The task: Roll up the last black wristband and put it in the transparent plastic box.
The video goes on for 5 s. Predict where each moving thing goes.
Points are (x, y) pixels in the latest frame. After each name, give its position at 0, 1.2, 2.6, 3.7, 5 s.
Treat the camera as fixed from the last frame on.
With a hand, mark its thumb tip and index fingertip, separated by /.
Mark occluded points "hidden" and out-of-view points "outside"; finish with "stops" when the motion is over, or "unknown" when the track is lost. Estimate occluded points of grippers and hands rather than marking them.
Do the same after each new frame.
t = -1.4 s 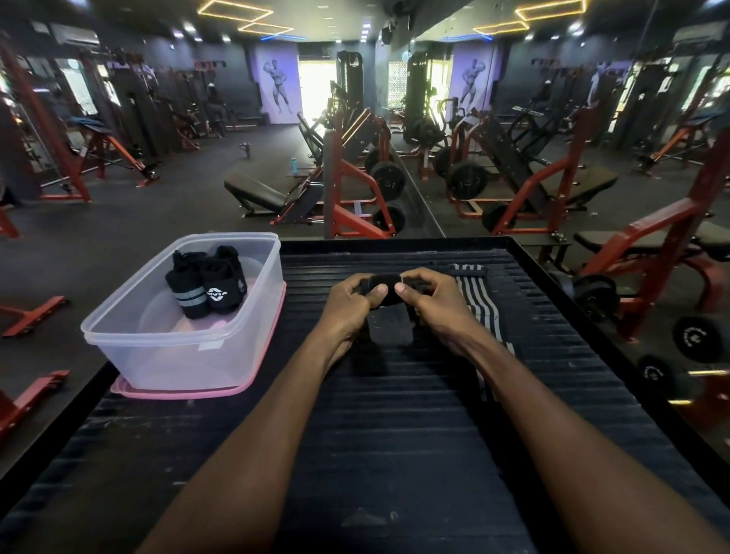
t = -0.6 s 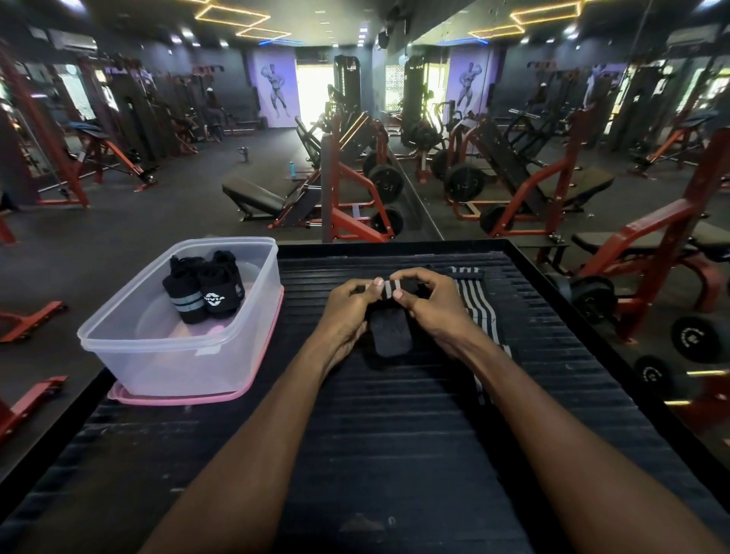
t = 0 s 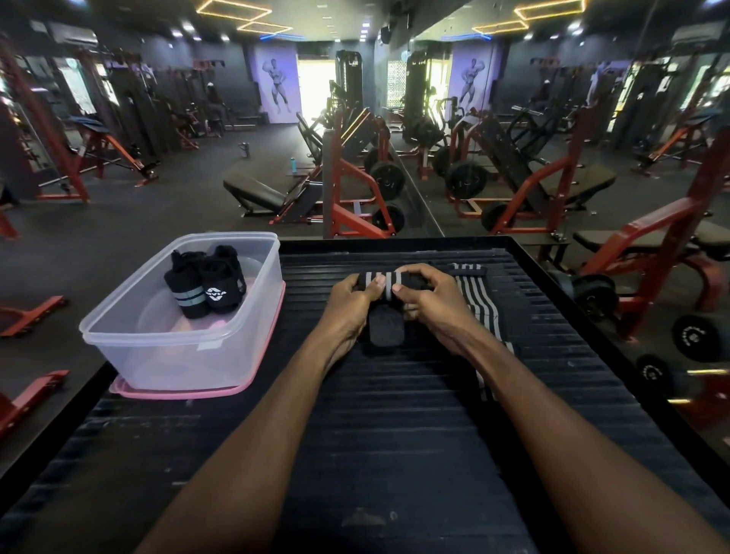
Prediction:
black wristband with grey stripes: (384, 290) (386, 284) (374, 320) hidden hidden
black wristband with grey stripes: (480, 310) (480, 310) (487, 355) (428, 357) (430, 365)
left hand: (383, 280)/(387, 279) (380, 294)/(381, 278) (368, 299)/(362, 301) (403, 313)/(410, 293) (407, 287)/(409, 286)
right hand: (392, 285)/(393, 279) (386, 297)/(390, 285) (450, 297)/(461, 290) (417, 292)/(413, 295) (417, 282)/(411, 282)

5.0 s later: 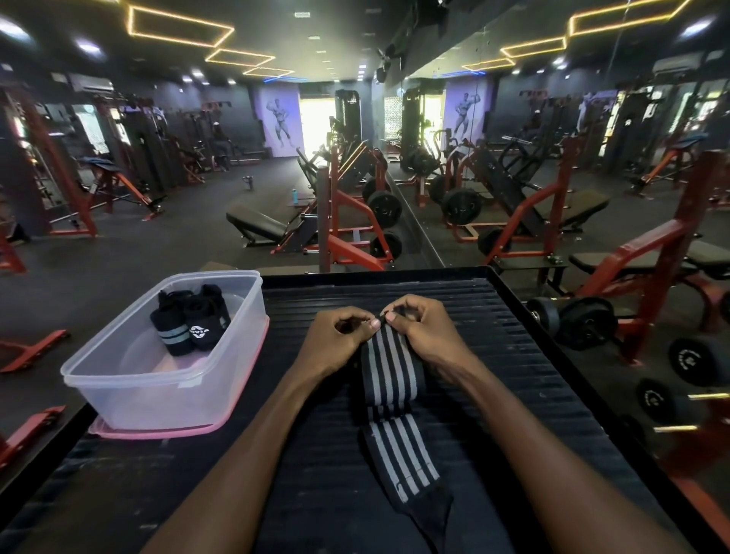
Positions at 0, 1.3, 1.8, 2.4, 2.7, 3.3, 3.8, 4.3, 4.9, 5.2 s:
black wristband with grey stripes: (395, 400) (386, 398) (385, 397) (386, 400) (387, 400) (393, 391) (398, 394) (392, 389) (390, 383) (395, 378)
left hand: (377, 322)/(380, 321) (368, 327)/(375, 316) (369, 326)/(374, 315) (376, 322)/(375, 337) (374, 329)/(373, 329) (376, 317)/(378, 310) stops
right hand: (388, 316)/(382, 316) (384, 323)/(380, 317) (381, 322)/(380, 318) (380, 327)/(380, 321) (379, 331)/(377, 321) (385, 318)/(382, 312) (387, 317)/(383, 309) (387, 315)/(382, 313) (389, 321)/(385, 305) (387, 309)/(381, 305)

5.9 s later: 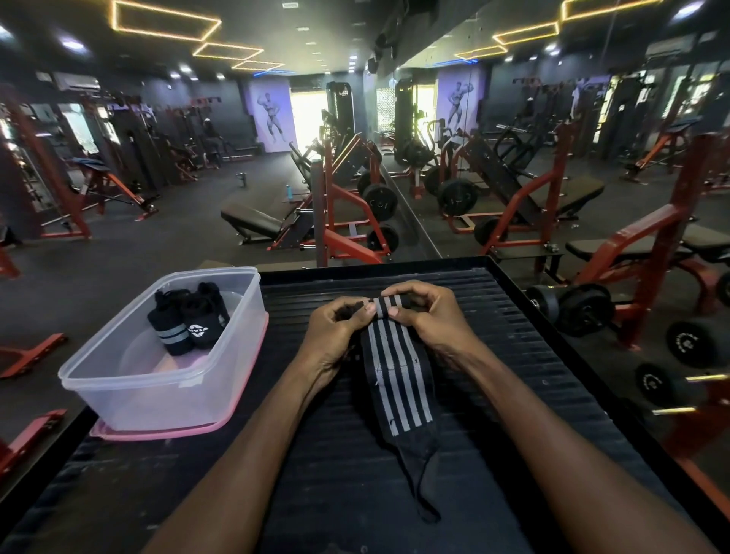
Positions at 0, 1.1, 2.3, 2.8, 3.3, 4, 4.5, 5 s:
black wristband with grey stripes: (395, 356) (383, 344) (375, 332) (376, 320) (367, 310) (369, 313) (378, 311) (375, 311)
left hand: (375, 310)/(373, 303) (372, 315)/(370, 301) (376, 315)/(374, 304) (372, 313)/(369, 302) (370, 317)/(366, 301) (372, 327)/(373, 301) (371, 315)/(373, 298) (372, 309)/(365, 306)
right hand: (387, 311)/(383, 296) (385, 307)/(380, 301) (386, 313)/(381, 299) (384, 317)/(381, 299) (378, 335)/(379, 318) (377, 312)/(377, 307) (383, 324)/(377, 301) (385, 315)/(382, 289)

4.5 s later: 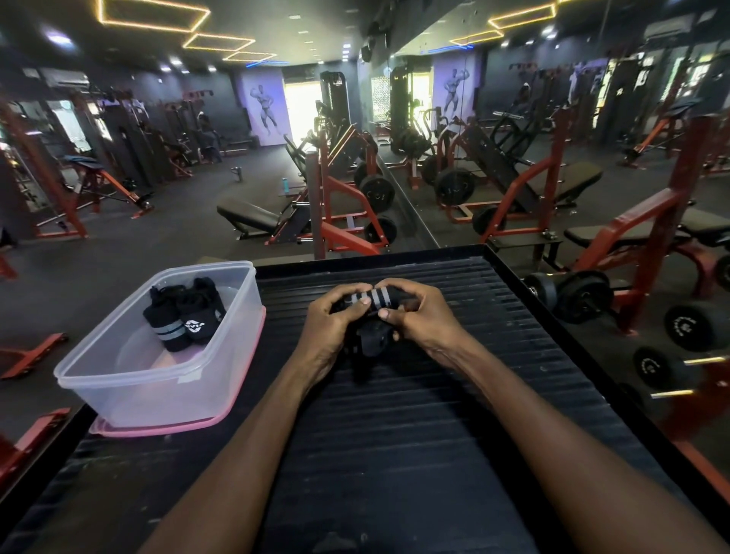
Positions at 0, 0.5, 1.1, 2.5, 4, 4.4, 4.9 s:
black wristband with grey stripes: hidden hidden hidden hidden (312, 329) (306, 333) (298, 339)
black wristband with grey stripes: (374, 302) (372, 301) (368, 305) (379, 310) (356, 339) (344, 328) (257, 276)
left hand: (367, 306)/(370, 289) (368, 300)/(362, 297) (371, 322)/(368, 294) (371, 310)/(348, 279) (317, 341)/(302, 321) (318, 353)/(300, 324) (182, 289)/(190, 290)
right hand: (379, 315)/(373, 292) (382, 306)/(378, 280) (377, 308)/(377, 298) (369, 330)/(373, 314) (344, 359)/(350, 335) (332, 348)/(336, 323) (238, 266)/(250, 255)

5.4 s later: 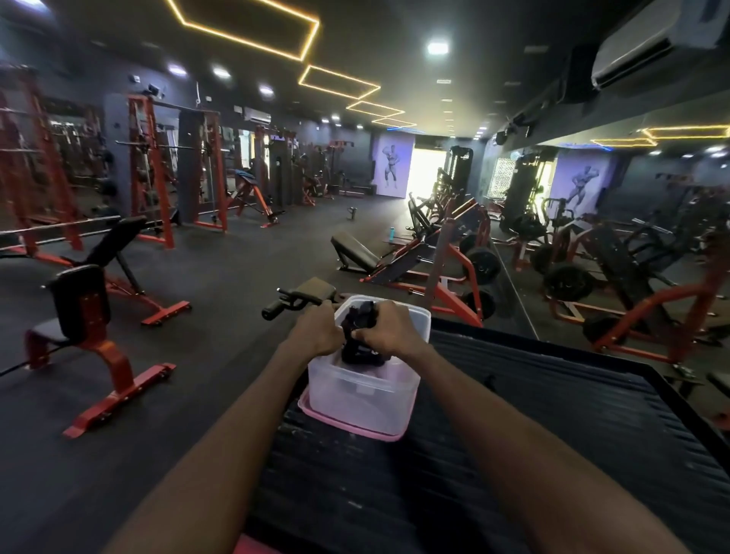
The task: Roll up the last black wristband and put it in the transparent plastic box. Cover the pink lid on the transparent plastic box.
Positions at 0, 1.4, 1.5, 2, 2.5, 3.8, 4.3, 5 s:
black wristband with grey stripes: (489, 383) (489, 383) (489, 383) (466, 358) (375, 334) (503, 400) stops
transparent plastic box: (367, 371) (367, 371) (367, 371) (367, 371) (367, 371) (365, 369) (398, 364) (518, 413)
left hand: (338, 328)/(330, 321) (393, 325)/(396, 333) (407, 331)/(411, 340) (400, 328)/(406, 336) (353, 317)/(356, 321) (330, 328)/(327, 319) (362, 320)/(358, 314) (469, 365)/(466, 365)
right hand: (354, 335)/(364, 327) (447, 334)/(454, 335) (455, 352)/(462, 357) (462, 353)/(468, 346) (362, 337)/(379, 326) (412, 347)/(422, 342) (448, 338)/(456, 334) (568, 388)/(569, 391)

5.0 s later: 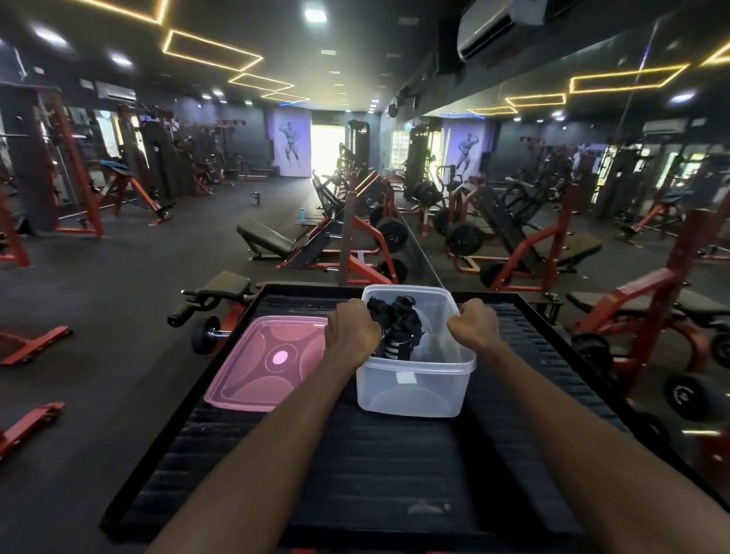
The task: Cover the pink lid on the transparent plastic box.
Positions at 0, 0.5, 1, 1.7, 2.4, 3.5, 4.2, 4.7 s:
pink plastic lid: (279, 359) (279, 359) (278, 359) (295, 249) (371, 267) (424, 319) (424, 319) (413, 328)
left hand: (367, 322)/(365, 322) (368, 318)/(363, 321) (326, 385)/(318, 376) (289, 262)/(275, 260) (317, 271)/(324, 280) (377, 327)/(363, 326) (375, 322)/(360, 314) (398, 299)/(380, 306)
right hand: (451, 323)/(453, 326) (449, 317)/(458, 312) (321, 328)/(328, 320) (312, 300)/(320, 306) (406, 274)/(421, 280) (456, 324)/(472, 320) (454, 313)/(469, 300) (409, 305)/(420, 290)

